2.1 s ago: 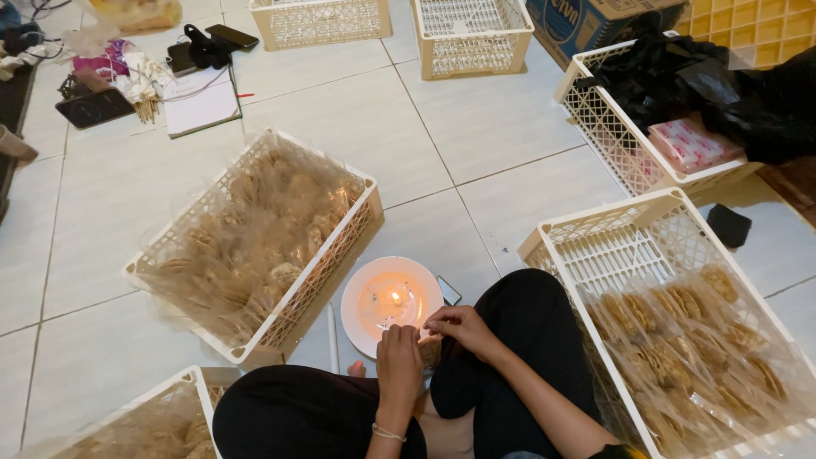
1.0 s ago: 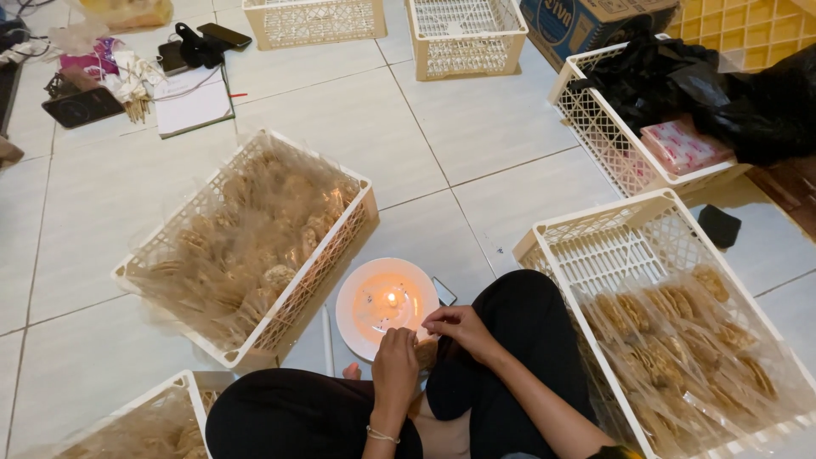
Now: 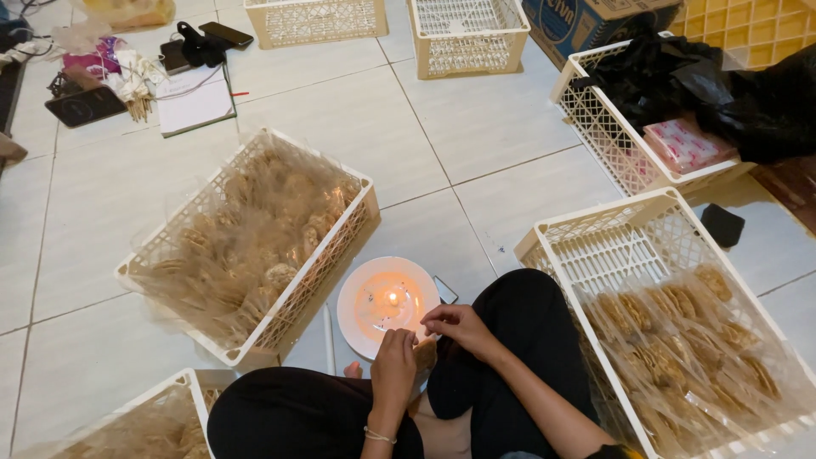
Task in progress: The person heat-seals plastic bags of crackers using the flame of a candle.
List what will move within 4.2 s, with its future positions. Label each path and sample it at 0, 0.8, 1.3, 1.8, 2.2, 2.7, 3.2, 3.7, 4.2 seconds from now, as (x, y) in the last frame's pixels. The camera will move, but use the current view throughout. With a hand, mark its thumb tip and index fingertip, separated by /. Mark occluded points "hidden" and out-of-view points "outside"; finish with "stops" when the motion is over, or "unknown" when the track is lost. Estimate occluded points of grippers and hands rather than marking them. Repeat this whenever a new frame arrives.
right hand: (429, 326)/(424, 325) (429, 324)/(425, 323) (430, 324)/(426, 323) (430, 326)/(426, 325) (430, 326)/(425, 323) (426, 344)/(417, 332) (427, 340)/(417, 332) (423, 343)/(420, 342) (428, 338)/(422, 335)

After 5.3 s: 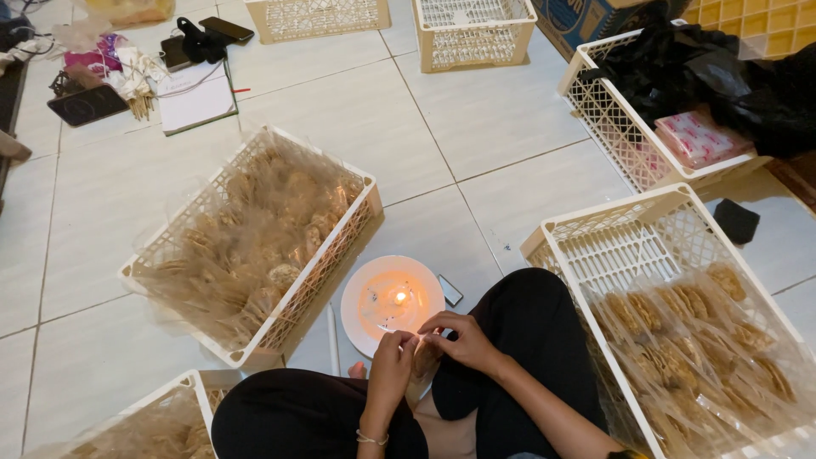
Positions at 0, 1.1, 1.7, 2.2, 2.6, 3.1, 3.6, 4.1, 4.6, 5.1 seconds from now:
clear plastic bag of crackers: (425, 363) (426, 355) (428, 363) (446, 385) (468, 423) (472, 447) outside outside outside (451, 423)
left hand: (414, 340)/(414, 343) (413, 340)/(416, 347) (416, 346)/(421, 359) (429, 372)/(439, 385) (449, 409)/(451, 416) (457, 422)/(455, 433) (446, 441)/outside outside outside/(459, 456) (437, 417)/(438, 408)
right hand: (429, 339)/(423, 335) (432, 327)/(425, 323) (439, 329)/(431, 324) (460, 352)/(449, 343) (484, 386)/(473, 382) (490, 415)/(478, 407) outside outside outside (461, 407)/(454, 404)

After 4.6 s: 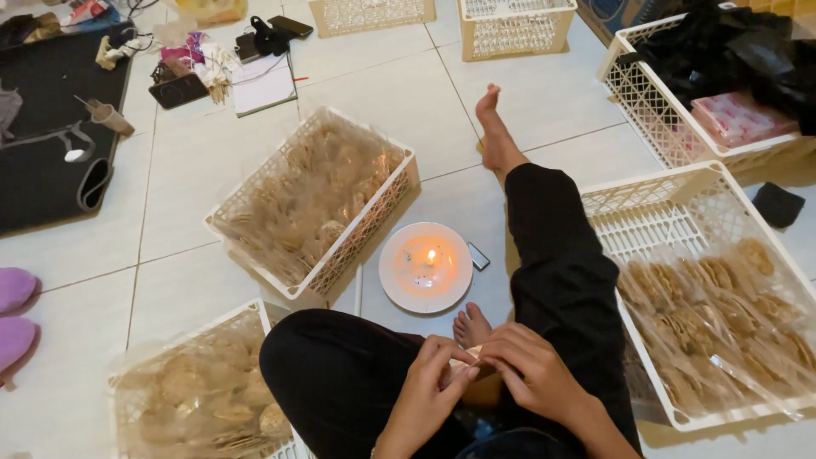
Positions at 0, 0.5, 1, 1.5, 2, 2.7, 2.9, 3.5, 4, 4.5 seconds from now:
clear plastic bag of crackers: (476, 379) (468, 339) (450, 325) (452, 312) (454, 310) (452, 308) (452, 308) (446, 310) stops
left hand: (473, 375)/(473, 365) (456, 335)/(457, 327) (443, 320)/(444, 311) (442, 305)/(443, 298) (443, 300)/(444, 296) (440, 294)/(442, 293) (440, 294)/(442, 293) (425, 301)/(426, 299) (416, 306)/(417, 305) (410, 309)/(411, 309)
right hand: (490, 364)/(484, 360) (477, 325)/(471, 322) (456, 317)/(455, 316) (461, 301)/(453, 298) (457, 292)/(452, 279) (460, 291)/(456, 290) stops

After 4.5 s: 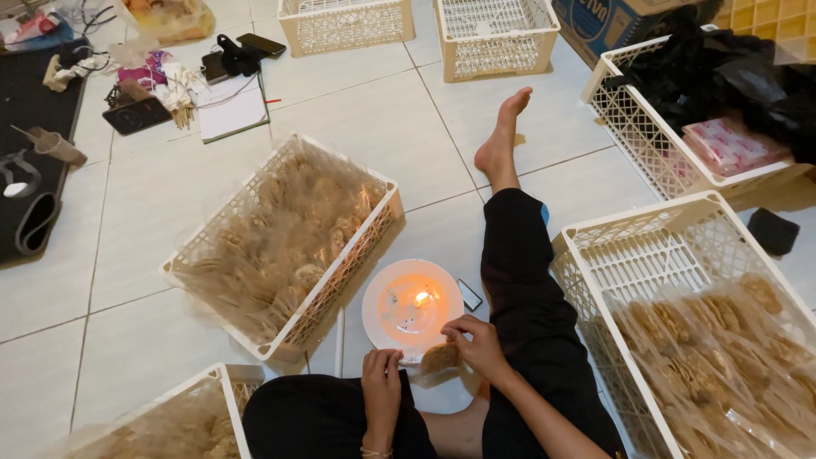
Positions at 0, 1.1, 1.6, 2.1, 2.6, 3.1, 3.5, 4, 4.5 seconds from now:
clear plastic bag of crackers: (435, 358) (449, 364) (450, 368) (445, 369) stops
left hand: (398, 357)/(400, 356) (439, 358)/(439, 356) (439, 362)/(440, 361) (430, 364)/(434, 364) (430, 364)/(433, 362) (427, 364)/(430, 362) (427, 362)/(430, 360) (435, 367)/(439, 364) (433, 369)/(435, 367)
right hand: (449, 332)/(443, 330) (451, 350)/(448, 346) (451, 349)/(448, 348) (453, 346)/(445, 340) (449, 353)/(446, 350) (445, 356)/(443, 354) (446, 354)/(443, 352) stops

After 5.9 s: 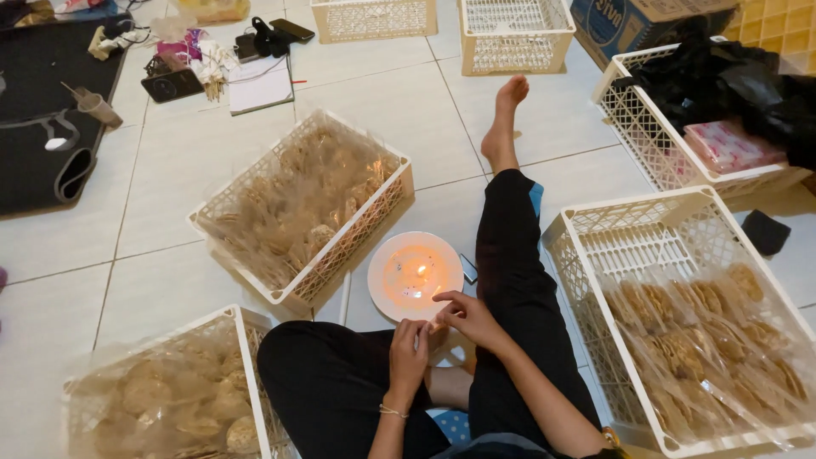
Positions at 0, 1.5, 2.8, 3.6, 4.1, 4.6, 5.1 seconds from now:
left hand: (428, 329)/(429, 330) (418, 308)/(417, 319) (406, 307)/(406, 304) (402, 315)/(401, 310) (430, 314)/(432, 316) (432, 316)/(434, 321) (428, 314)/(428, 321)
right hand: (441, 318)/(433, 301) (451, 300)/(447, 302) (451, 293)/(448, 297) (449, 297)/(445, 300) (444, 305)/(441, 308) stops

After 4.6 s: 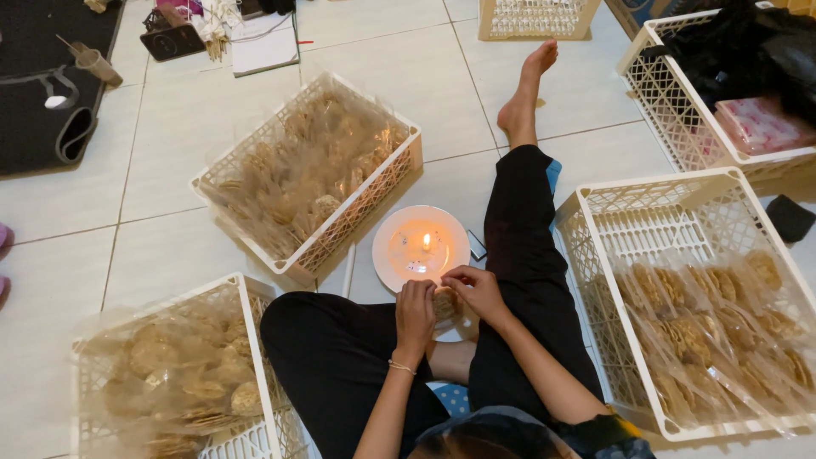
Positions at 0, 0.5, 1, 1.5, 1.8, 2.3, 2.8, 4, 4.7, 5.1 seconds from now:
left hand: (434, 285)/(435, 290) (429, 283)/(430, 291) (424, 283)/(428, 292) (423, 286)/(426, 296) (423, 286)/(427, 295) (424, 285)/(427, 289) (417, 284)/(420, 280) (405, 285)/(410, 285) stops

